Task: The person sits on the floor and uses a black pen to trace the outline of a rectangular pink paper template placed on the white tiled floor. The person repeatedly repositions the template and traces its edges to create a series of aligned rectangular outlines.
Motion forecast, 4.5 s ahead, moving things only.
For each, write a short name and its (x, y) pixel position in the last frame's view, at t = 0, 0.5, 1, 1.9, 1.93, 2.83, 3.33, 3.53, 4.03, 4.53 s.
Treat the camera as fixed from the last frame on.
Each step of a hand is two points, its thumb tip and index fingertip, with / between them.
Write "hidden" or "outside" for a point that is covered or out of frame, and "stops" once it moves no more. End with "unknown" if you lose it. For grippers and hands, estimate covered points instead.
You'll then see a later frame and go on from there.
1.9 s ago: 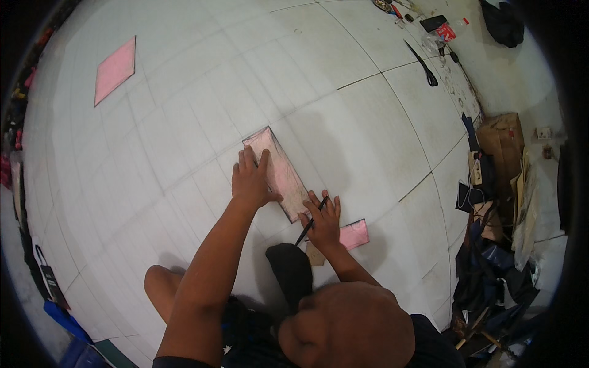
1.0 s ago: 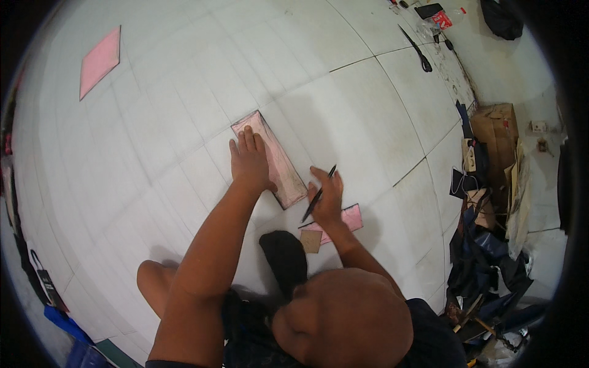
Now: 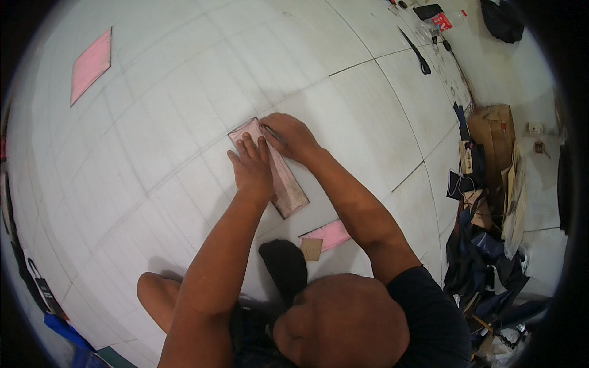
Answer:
black pen: (275, 134) (326, 219) (282, 125) (330, 213) (334, 209) (328, 200) (276, 233) (292, 228) (317, 213) (314, 212)
large worn pink rectangular template: (273, 168) (270, 168) (271, 168) (271, 168) (271, 168) (270, 168) (266, 167) (267, 168) (294, 153) (291, 152)
left hand: (270, 197)/(259, 138) (269, 201)/(256, 136) (269, 199)/(256, 138) (270, 199)/(255, 136) (269, 199)/(255, 136) (268, 199)/(254, 136) (264, 197)/(252, 136) (266, 197)/(252, 140) (294, 181)/(277, 136) (289, 177)/(272, 135)
right hand: (265, 132)/(263, 122) (319, 213)/(317, 208) (269, 126)/(267, 122) (319, 211)/(317, 203) (316, 211)/(315, 204) (312, 204)/(312, 200) (281, 231)/(281, 220) (284, 226)/(285, 216) (309, 209)/(312, 195) (307, 208)/(310, 194)

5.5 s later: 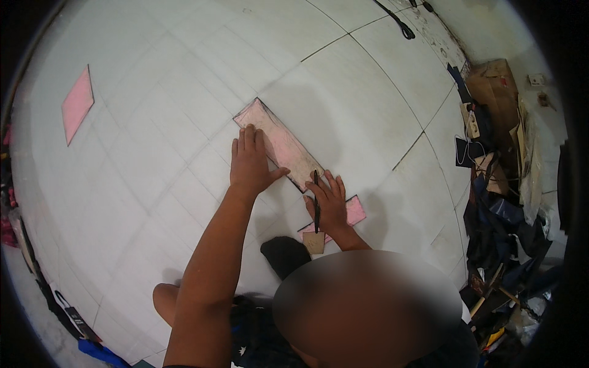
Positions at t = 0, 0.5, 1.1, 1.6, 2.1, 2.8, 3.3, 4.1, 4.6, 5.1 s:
black pen: (317, 201) (315, 202) (327, 165) (282, 96) (300, 138) (345, 158) (277, 99) (351, 185) (327, 191) (347, 182)
right hand: (308, 199)/(308, 183) (307, 199)/(307, 184) (314, 158)/(312, 143) (267, 99)/(266, 95) (290, 133)/(288, 127) (326, 158)/(324, 150) (265, 101)/(263, 97) (331, 184)/(330, 179) (312, 193)/(312, 191) (330, 181)/(330, 178)

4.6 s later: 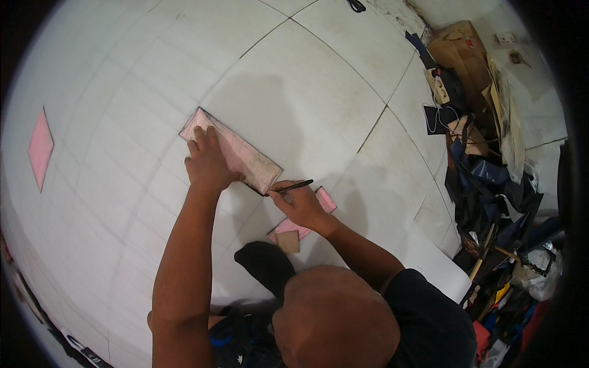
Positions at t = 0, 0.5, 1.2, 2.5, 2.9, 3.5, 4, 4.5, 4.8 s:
black pen: (290, 188) (309, 174) (292, 195) (299, 181) stops
large worn pink rectangular template: hidden hidden (233, 151) (259, 129) (255, 126) stops
right hand: (274, 193)/(274, 190) (291, 177)/(291, 174) (273, 201)/(274, 196) (290, 180)/(290, 166) (287, 177)/(286, 165) (286, 176)/(284, 165) (288, 175)/(285, 164) (294, 171)/(292, 160) (291, 171)/(291, 161)

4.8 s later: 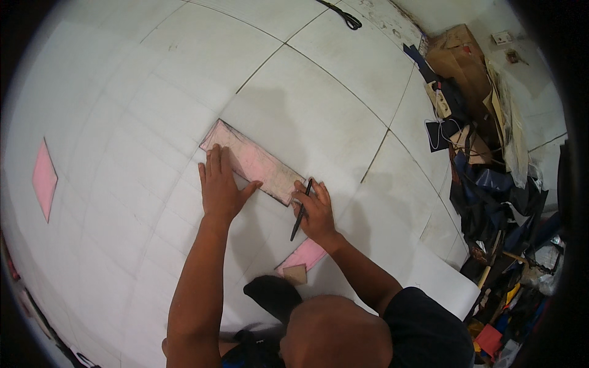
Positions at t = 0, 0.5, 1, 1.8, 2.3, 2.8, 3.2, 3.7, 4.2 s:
black pen: (302, 210) (304, 208) (319, 188) (247, 108) (265, 141) (334, 175) (248, 112) (273, 148) (336, 177)
right hand: (295, 204)/(295, 194) (298, 204)/(296, 193) (304, 180)/(302, 167) (230, 114)/(230, 111) (250, 140)/(249, 133) (312, 175)/(313, 168) (235, 120)/(234, 114) (261, 148)/(257, 140) (316, 185)/(316, 180)

